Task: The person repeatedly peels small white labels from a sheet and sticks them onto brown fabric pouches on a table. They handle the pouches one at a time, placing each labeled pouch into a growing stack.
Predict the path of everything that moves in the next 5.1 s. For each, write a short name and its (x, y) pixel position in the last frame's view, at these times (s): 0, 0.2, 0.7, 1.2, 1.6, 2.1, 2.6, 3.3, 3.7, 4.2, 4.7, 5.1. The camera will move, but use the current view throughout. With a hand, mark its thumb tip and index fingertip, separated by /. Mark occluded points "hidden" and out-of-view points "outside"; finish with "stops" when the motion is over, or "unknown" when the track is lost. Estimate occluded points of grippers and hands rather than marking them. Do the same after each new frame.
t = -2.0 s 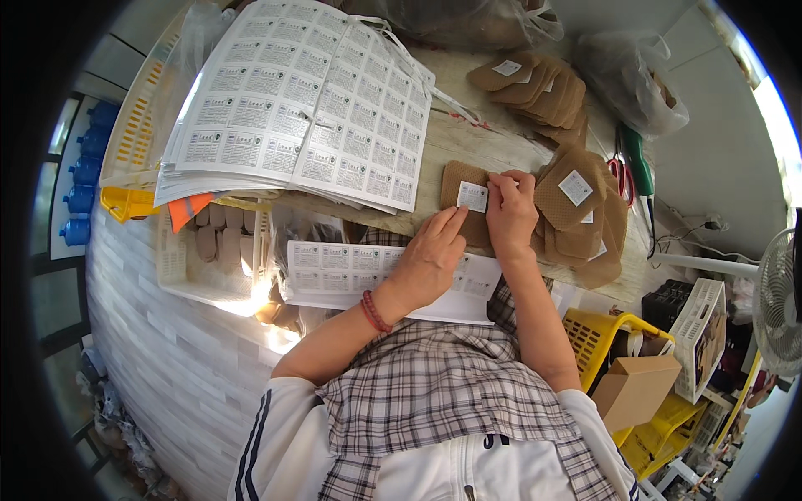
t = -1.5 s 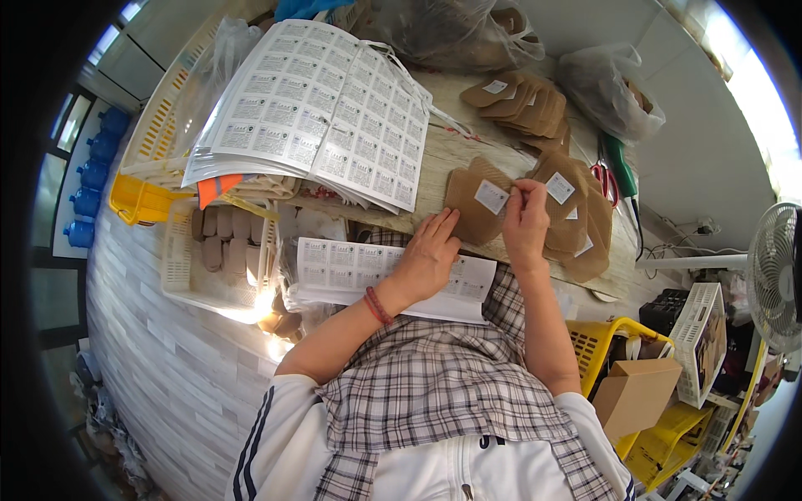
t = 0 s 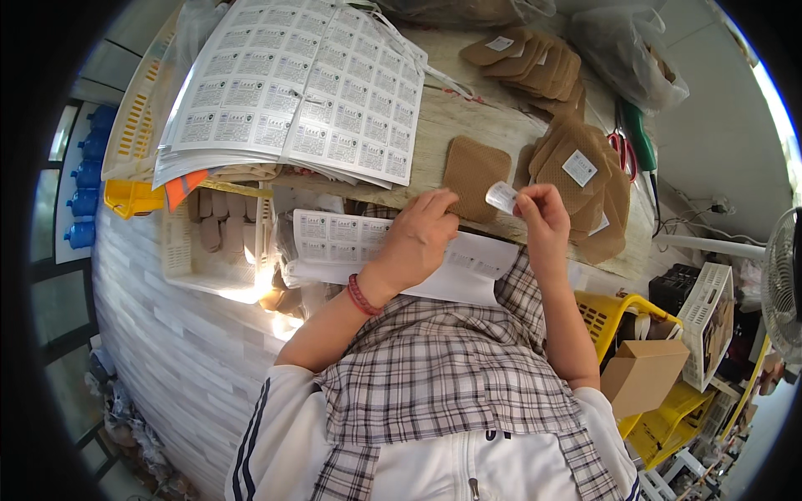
brown fabric pouch: (476, 178) (476, 178) (476, 178) (476, 178) (476, 178) (475, 176) (567, 165) (571, 173) stops
white label sheet: (399, 256) (399, 256) (399, 256) (399, 256) (399, 256) (399, 256) (399, 256) (416, 271) (419, 268) (419, 253) stops
small white label: (503, 197) (482, 173) (482, 175) (480, 177) (479, 176) (478, 174) (570, 160) (575, 172) stops
small white label: hidden hidden hidden hidden hidden hidden hidden hidden (463, 249) (478, 181) stops
right hand: (519, 196)/(521, 200) (498, 170)/(500, 170) (495, 170)/(499, 170) (494, 168)/(499, 169) (491, 175)/(497, 162) (497, 165)/(502, 162) (591, 166)/(601, 156) (475, 243)/(475, 239) (479, 258)/(480, 257) (491, 174)/(492, 175) (490, 176)/(493, 176) (487, 180)/(491, 176)

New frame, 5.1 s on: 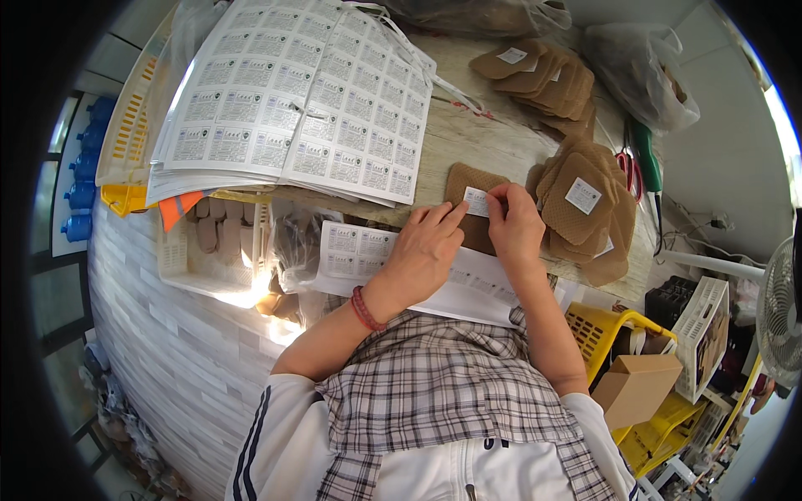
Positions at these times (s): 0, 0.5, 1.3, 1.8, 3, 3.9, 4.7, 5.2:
brown fabric pouch: (476, 205) (475, 206) (496, 190) (582, 194) stops
white label sheet: (420, 272) (420, 272) (420, 272) (440, 291) (439, 286) (441, 284) (445, 274) (445, 274)
small white label: (479, 202) (479, 203) (505, 190) (587, 192) stops
small white label: hidden hidden hidden hidden hidden (481, 291) (464, 202) (463, 200)
left hand: (449, 245)/(450, 241) (448, 245)/(450, 242) (449, 238)/(445, 236) (459, 262)/(456, 259) (449, 260)/(448, 256) (435, 250)/(434, 249) (440, 250)/(443, 246) (440, 249)/(443, 245)
right hand: (492, 198)/(497, 194) (498, 198)/(501, 186) (529, 186)/(537, 182) (481, 258)/(484, 237) (481, 266)/(483, 252) (496, 272)/(501, 271) (488, 199)/(491, 199) (487, 199)/(490, 198)

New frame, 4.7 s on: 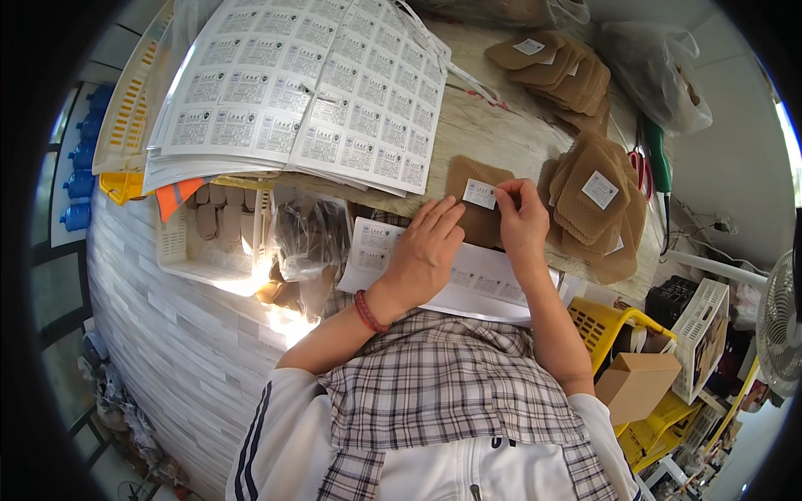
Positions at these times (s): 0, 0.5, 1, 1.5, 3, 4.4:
brown fabric pouch: (479, 198) (479, 198) (479, 198) (484, 201) (599, 181) (599, 181)
small white label: (480, 194) (479, 193) (480, 194) (486, 197) (600, 176) (600, 176)
stack of brown fabric pouches: hidden hidden hidden hidden (609, 187) (634, 188)
right hand: (499, 191)/(503, 191) (498, 191)/(501, 190) (493, 192)/(500, 189) (500, 192)/(510, 170) (598, 196)/(601, 133) (628, 182)/(637, 139)

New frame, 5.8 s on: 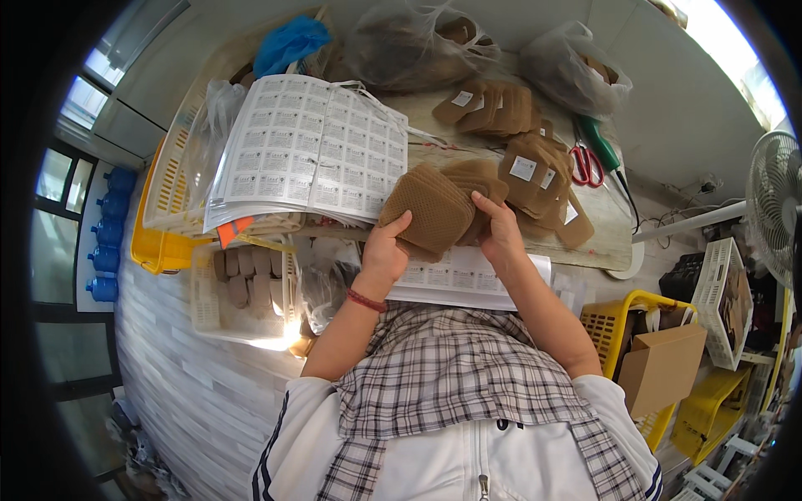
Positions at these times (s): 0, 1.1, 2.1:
stack of brown fabric pouches: (441, 205) (464, 211) (457, 229)
left hand: (408, 210)/(409, 197) (432, 190)/(446, 183) (436, 180)/(450, 185)
right hand: (476, 192)/(476, 185) (475, 198)/(462, 178) (465, 230)/(455, 215)

